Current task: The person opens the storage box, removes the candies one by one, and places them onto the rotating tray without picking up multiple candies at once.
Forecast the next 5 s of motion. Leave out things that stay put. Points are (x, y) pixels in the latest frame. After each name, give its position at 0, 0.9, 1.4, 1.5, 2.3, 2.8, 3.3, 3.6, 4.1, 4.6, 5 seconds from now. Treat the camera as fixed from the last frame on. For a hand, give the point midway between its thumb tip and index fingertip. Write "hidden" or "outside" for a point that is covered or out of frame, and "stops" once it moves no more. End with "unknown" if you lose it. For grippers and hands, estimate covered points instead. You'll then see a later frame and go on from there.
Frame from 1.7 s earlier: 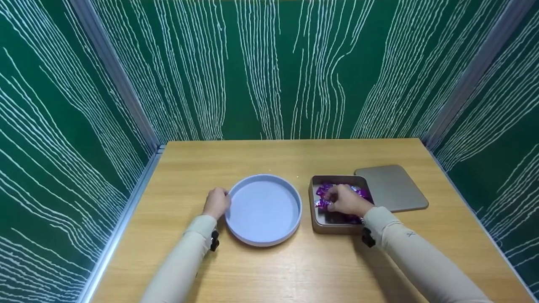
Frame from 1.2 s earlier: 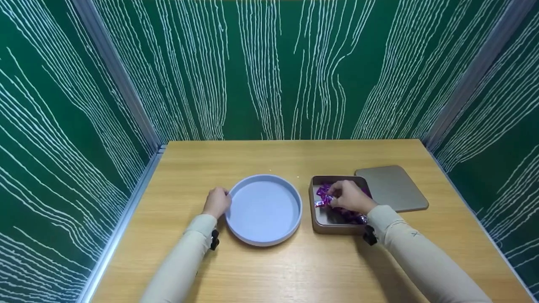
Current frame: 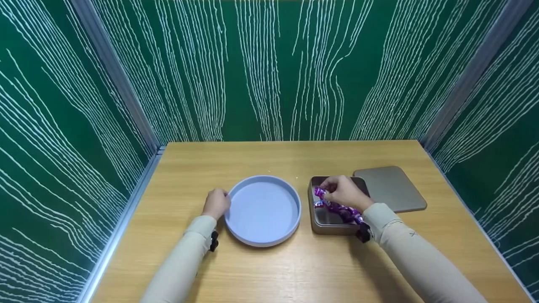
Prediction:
purple wrapped candy: (321, 193) (303, 192) (292, 195) (289, 195) (275, 204) (265, 212) (261, 220) stops
right hand: (333, 193) (315, 193) (305, 195) (302, 195) (288, 205) (278, 212) (273, 220) (273, 222) (273, 220) (280, 205) (289, 195)

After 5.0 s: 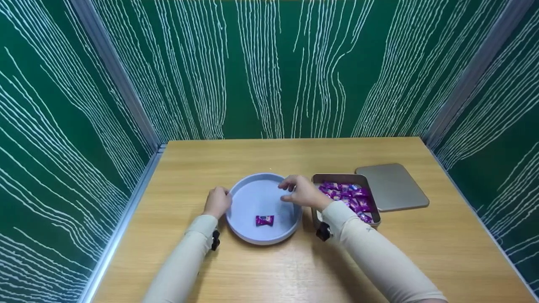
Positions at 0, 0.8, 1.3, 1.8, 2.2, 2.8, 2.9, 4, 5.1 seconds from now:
blue, white and red wrapped candy: (320, 202) (320, 202) (320, 202) (320, 202) (320, 202) (321, 202) (321, 202) (322, 202) (329, 189)
right hand: (290, 193) (315, 182) (327, 184) (327, 191) (331, 196) (332, 202) (332, 202) (334, 202) (340, 191)

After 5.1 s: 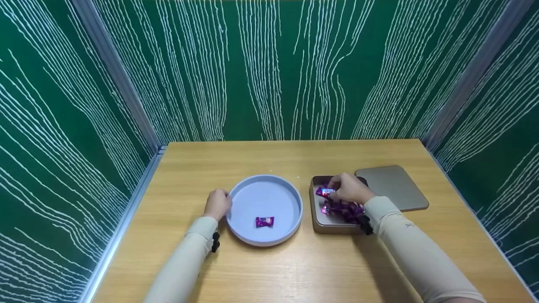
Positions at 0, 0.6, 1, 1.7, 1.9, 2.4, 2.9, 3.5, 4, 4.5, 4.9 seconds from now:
blue, white and red wrapped candy: (328, 191) (324, 185) (315, 182) (298, 184) (294, 186) (284, 193) (274, 200) (269, 209) (266, 214) stops
right hand: (340, 193) (336, 187) (326, 185) (309, 186) (305, 188) (296, 194) (287, 201) (280, 209) (278, 212) (278, 211) (285, 202)

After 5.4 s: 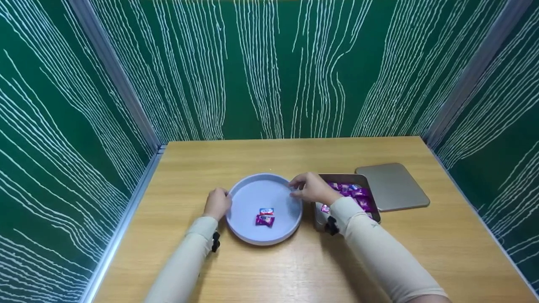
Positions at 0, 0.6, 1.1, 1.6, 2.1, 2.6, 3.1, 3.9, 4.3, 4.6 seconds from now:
pink-purple wrapped candy: (326, 208) (326, 208) (326, 208) (326, 208) (325, 206) (325, 205) (327, 203) (329, 197) (326, 189) (321, 186)
right hand: (300, 190) (322, 185) (331, 191) (337, 197) (336, 202) (336, 203) (338, 200) (342, 195) (337, 189) (333, 186)

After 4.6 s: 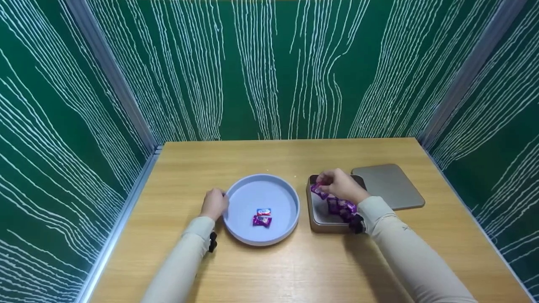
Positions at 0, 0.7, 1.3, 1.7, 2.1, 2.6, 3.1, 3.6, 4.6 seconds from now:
pink-purple wrapped candy: (318, 187) (300, 193) (285, 206) (279, 214) (276, 218) stops
right hand: (329, 186) (311, 191) (298, 204) (291, 212) (287, 216) (285, 213) (285, 210) (295, 197) (330, 189)

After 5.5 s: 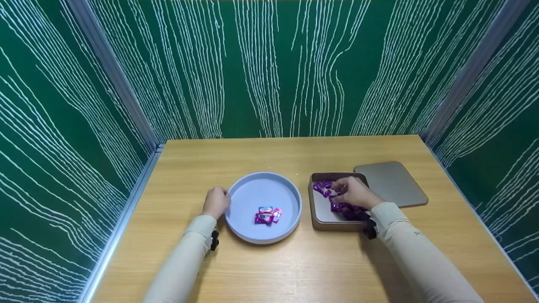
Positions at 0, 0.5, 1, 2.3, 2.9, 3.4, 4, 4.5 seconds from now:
dark purple wrapped candy: (335, 204) (334, 203) (334, 202) (336, 196) (334, 185) (320, 183) (305, 188) (295, 197)
right hand: (343, 194) (343, 200) (343, 199) (346, 194) (342, 184) (329, 183) (315, 188) (305, 194)

